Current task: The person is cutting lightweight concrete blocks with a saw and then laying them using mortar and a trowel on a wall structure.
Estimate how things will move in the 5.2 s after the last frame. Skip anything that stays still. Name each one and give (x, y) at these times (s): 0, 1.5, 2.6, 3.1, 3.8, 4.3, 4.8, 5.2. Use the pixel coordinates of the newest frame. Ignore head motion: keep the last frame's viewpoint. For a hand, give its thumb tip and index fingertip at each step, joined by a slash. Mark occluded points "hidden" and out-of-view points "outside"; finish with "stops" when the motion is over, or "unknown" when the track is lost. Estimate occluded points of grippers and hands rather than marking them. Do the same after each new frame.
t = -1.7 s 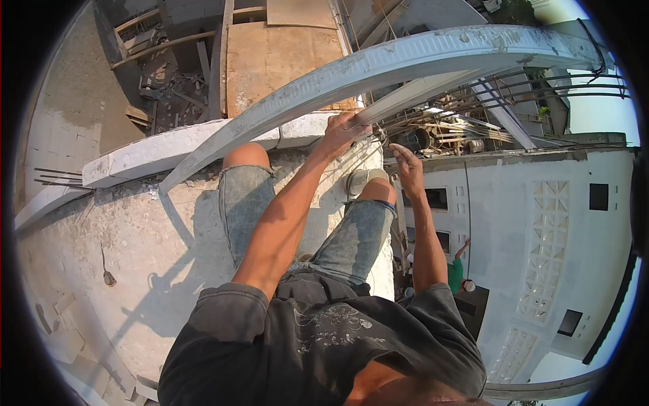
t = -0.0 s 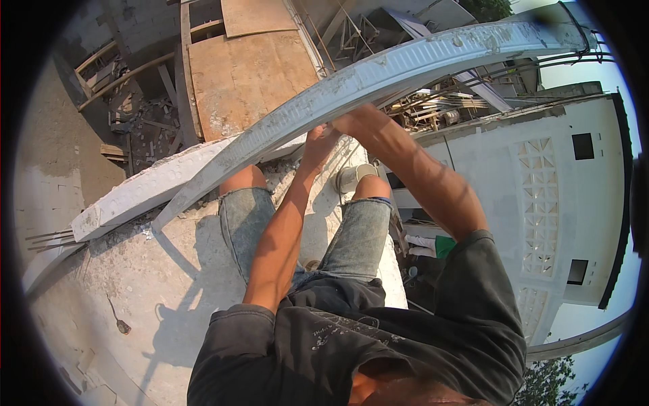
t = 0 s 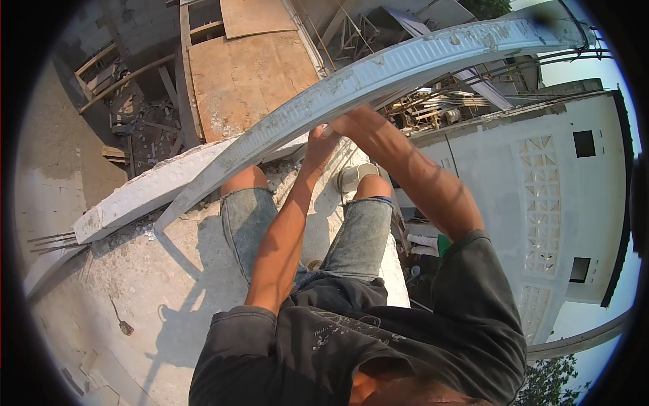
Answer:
thin guide string: hidden (353, 97) (351, 124) (334, 151) (344, 82) (340, 81) (339, 103) (340, 113)
left hand: (348, 129)/(342, 113) (353, 98)/(349, 99) (328, 98)/(325, 94) (347, 133)/(340, 142) (337, 89)/(332, 84) (333, 75)/(337, 68) (335, 119)/(345, 97) (336, 116)/(337, 102)
right hand: (335, 70)/(327, 72) (389, 87)/(394, 75) (387, 156)/(384, 151) (336, 182)/(329, 169) (349, 86)/(337, 78) (335, 91)/(328, 86) (354, 99)/(350, 98) (362, 104)/(356, 104)

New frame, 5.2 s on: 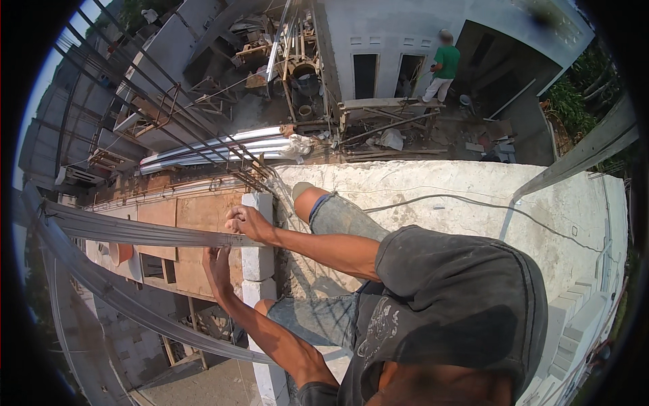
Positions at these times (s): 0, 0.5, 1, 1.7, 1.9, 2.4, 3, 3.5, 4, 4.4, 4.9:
thin guide string: (226, 238) (222, 239) (223, 239) (225, 240) (224, 241) (228, 238) (228, 245) (223, 253) (219, 246) stops
left hand: (226, 247)/(218, 236) (225, 244)/(217, 232) (227, 239)/(216, 232) (226, 239)/(218, 235) (227, 239)/(218, 233) (227, 239)/(217, 235) (226, 238)/(216, 235) (221, 251)/(213, 246) (210, 249)/(212, 246) (212, 250)/(215, 248) (209, 258)/(208, 250)
right hand: (220, 218)/(223, 215) (210, 224)/(209, 226) (212, 220)/(211, 222) (229, 236)/(226, 231) (232, 245)/(227, 234) (240, 233)/(246, 231) (240, 255)/(242, 253) (244, 260)/(242, 257) (225, 251)/(218, 225) (223, 252)/(218, 232) (222, 252)/(215, 228)

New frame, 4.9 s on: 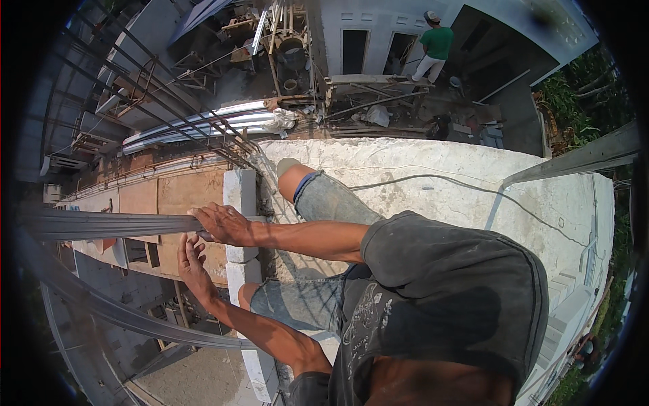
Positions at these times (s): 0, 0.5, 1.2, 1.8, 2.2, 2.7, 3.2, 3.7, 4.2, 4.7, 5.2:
left hand: (190, 243)/(189, 234) (262, 297)/(255, 291) (287, 305)/(267, 313) (309, 316)/(286, 327) (358, 368)/(335, 378) outside outside outside outside outside outside
right hand: (204, 236)/(195, 210) (200, 233)/(198, 216) (227, 199)/(214, 165) (315, 255)/(299, 259) (351, 316)/(338, 323) outside outside outside outside outside outside

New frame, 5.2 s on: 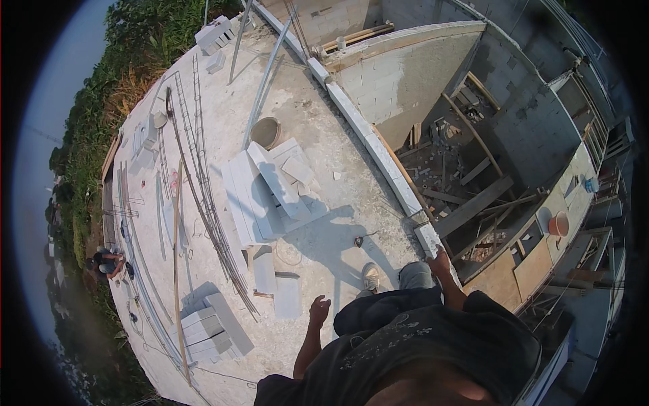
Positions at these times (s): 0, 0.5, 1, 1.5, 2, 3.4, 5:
left hand: (331, 301)/(324, 296) (343, 236)/(337, 232) (312, 180)/(306, 182) (265, 128)/(277, 141) (234, 104)/(239, 112) (172, 116)/(176, 123) (170, 61)/(172, 65)
right hand: (427, 261)/(439, 246) (419, 232)/(420, 232) (381, 131)/(387, 126) (348, 95)/(346, 93) (280, 62)/(283, 66) (217, 70)/(221, 68) (196, 66)/(201, 68)

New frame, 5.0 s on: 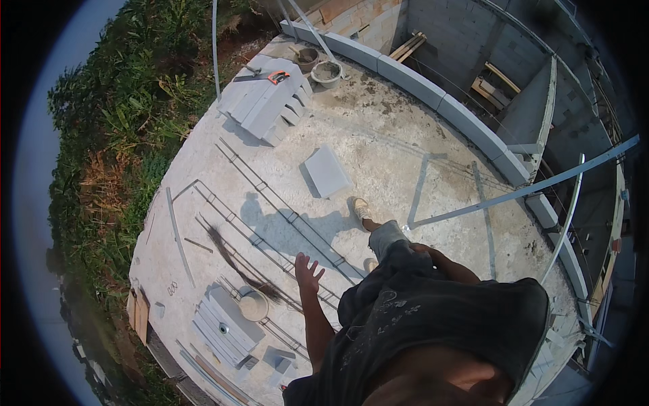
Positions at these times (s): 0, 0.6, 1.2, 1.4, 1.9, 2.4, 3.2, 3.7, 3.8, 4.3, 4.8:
light grey concrete block piece: (327, 171) (327, 171) (327, 171) (327, 171) (326, 172) (326, 171) (319, 163) (276, 126) (263, 117) (249, 107) (239, 98)
left hand: (301, 256)/(300, 254) (308, 234)/(298, 226) (290, 197)/(284, 194) (293, 225)/(284, 229) (310, 245)/(294, 251) (286, 236)/(289, 252) (312, 204)/(329, 203) (259, 143)/(267, 150) (243, 128)/(246, 137) (231, 112)/(234, 122) (242, 98)/(231, 89)
right hand: (407, 252)/(408, 247) (360, 184)/(361, 178) (342, 187)/(346, 175) (327, 176)/(330, 165) (323, 156)/(337, 151) (322, 149)/(335, 145) (323, 147)/(329, 142) (282, 105)/(292, 99) (271, 95)/(282, 94) (256, 83)/(268, 86) (286, 86)/(285, 76)

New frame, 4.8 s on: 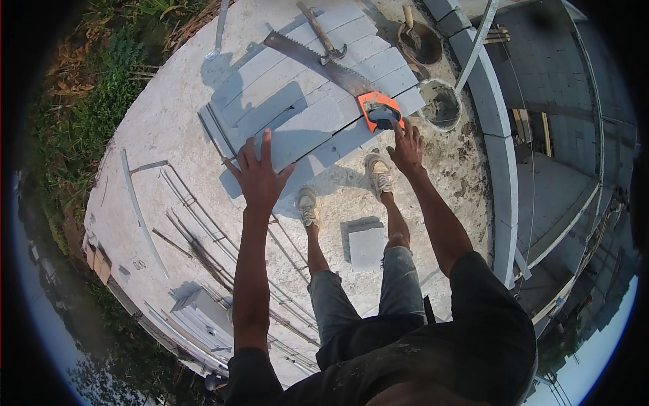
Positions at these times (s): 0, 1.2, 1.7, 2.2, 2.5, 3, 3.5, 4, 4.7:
light grey concrete block piece: (283, 152) (262, 157) (260, 154) (261, 156) (266, 163) (264, 160) (256, 152) (254, 154) (268, 169)
hand saw with orange handle: (343, 78) (376, 184) (373, 205) (335, 146) (352, 183) (338, 146) (359, 173) (379, 207) (366, 179)
left hand: (293, 168)/(269, 132) (305, 112)/(293, 104) (305, 112)/(293, 101) (308, 118)/(297, 106) (315, 124)/(303, 114) (304, 112)/(292, 105) (300, 104)/(288, 101) (294, 95)/(280, 94) (319, 121)/(300, 116)
right hand: (386, 144)/(393, 117) (399, 251)/(406, 240) (402, 264)/(410, 252) (376, 222)/(380, 195) (383, 235)/(390, 212) (374, 208)/(378, 180) (390, 227)/(393, 201) (413, 262)/(421, 239) (398, 224)/(397, 199)

